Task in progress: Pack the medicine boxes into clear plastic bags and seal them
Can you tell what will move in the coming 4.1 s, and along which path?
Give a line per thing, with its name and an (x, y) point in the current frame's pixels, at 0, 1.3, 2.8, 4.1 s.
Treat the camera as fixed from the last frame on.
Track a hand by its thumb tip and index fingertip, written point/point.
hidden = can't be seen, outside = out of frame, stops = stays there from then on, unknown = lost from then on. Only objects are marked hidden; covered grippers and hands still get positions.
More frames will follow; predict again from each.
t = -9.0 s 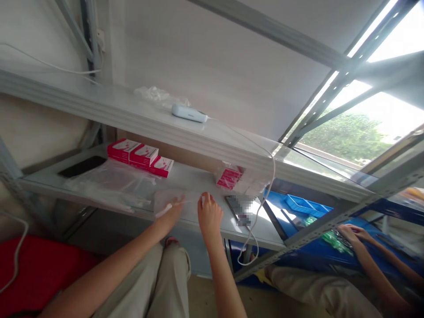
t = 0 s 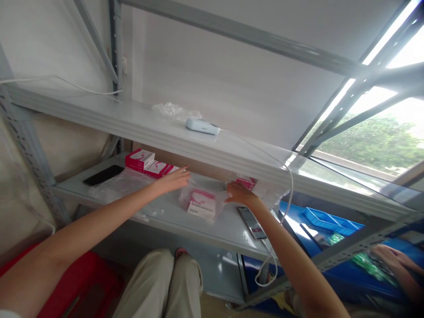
left hand: (185, 184)/(187, 188) (195, 202)/(195, 198) (202, 176)/(201, 179) (208, 186)/(208, 187)
right hand: (228, 195)/(228, 196) (216, 208)/(213, 205) (223, 178)/(219, 185) (212, 187)/(210, 195)

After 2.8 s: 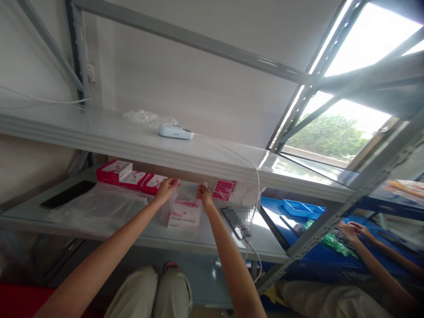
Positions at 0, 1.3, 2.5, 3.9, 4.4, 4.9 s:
pink and white medicine box: (184, 215) (184, 215) (184, 215) (172, 227) (175, 230) (178, 232)
clear plastic drawstring bag: (185, 208) (182, 213) (182, 216) (172, 227) (175, 230) (177, 233)
left hand: (180, 183)/(180, 186) (188, 192)/(188, 193) (187, 200)/(189, 202) (170, 240)/(166, 241) unknown
right hand: (202, 182)/(199, 189) (191, 193)/(190, 201) (192, 204)/(190, 206) (186, 234)/(189, 226) unknown

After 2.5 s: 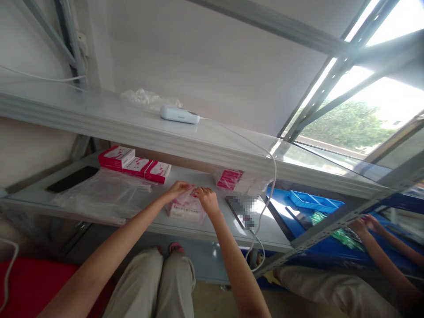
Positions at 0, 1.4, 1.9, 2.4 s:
pink and white medicine box: (186, 208) (176, 217) (179, 220) (182, 224)
clear plastic drawstring bag: (186, 205) (176, 216) (179, 218) (182, 222)
left hand: (191, 189)/(193, 191) (174, 227)/(170, 227) unknown
right hand: (197, 193)/(194, 195) (190, 222)/(193, 215) unknown

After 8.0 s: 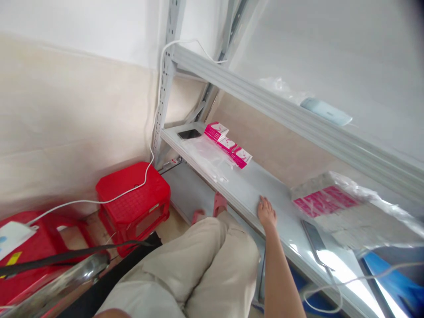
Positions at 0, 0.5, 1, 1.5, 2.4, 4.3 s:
clear plastic drawstring bag: hidden hidden hidden (213, 154) (269, 171) (259, 201)
right hand: (263, 204)/(263, 196) (263, 203)/(264, 196) (264, 203)/(264, 197) (232, 158)/(229, 153) (285, 178)/(287, 177) (274, 202)/(267, 192)

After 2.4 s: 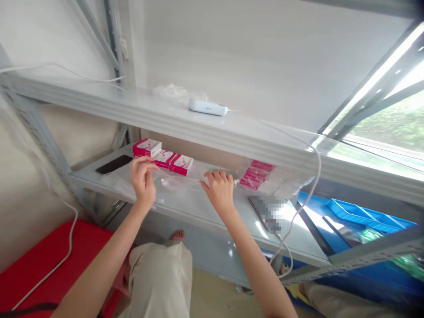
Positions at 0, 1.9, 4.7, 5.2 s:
clear plastic drawstring bag: (179, 184) (202, 207) (202, 200) (200, 200)
left hand: (149, 172)/(158, 175) (194, 211)/(200, 199) unknown
right hand: (203, 180)/(206, 177) (211, 202)/(205, 194) (215, 205)/(207, 194) (214, 204)/(206, 195)

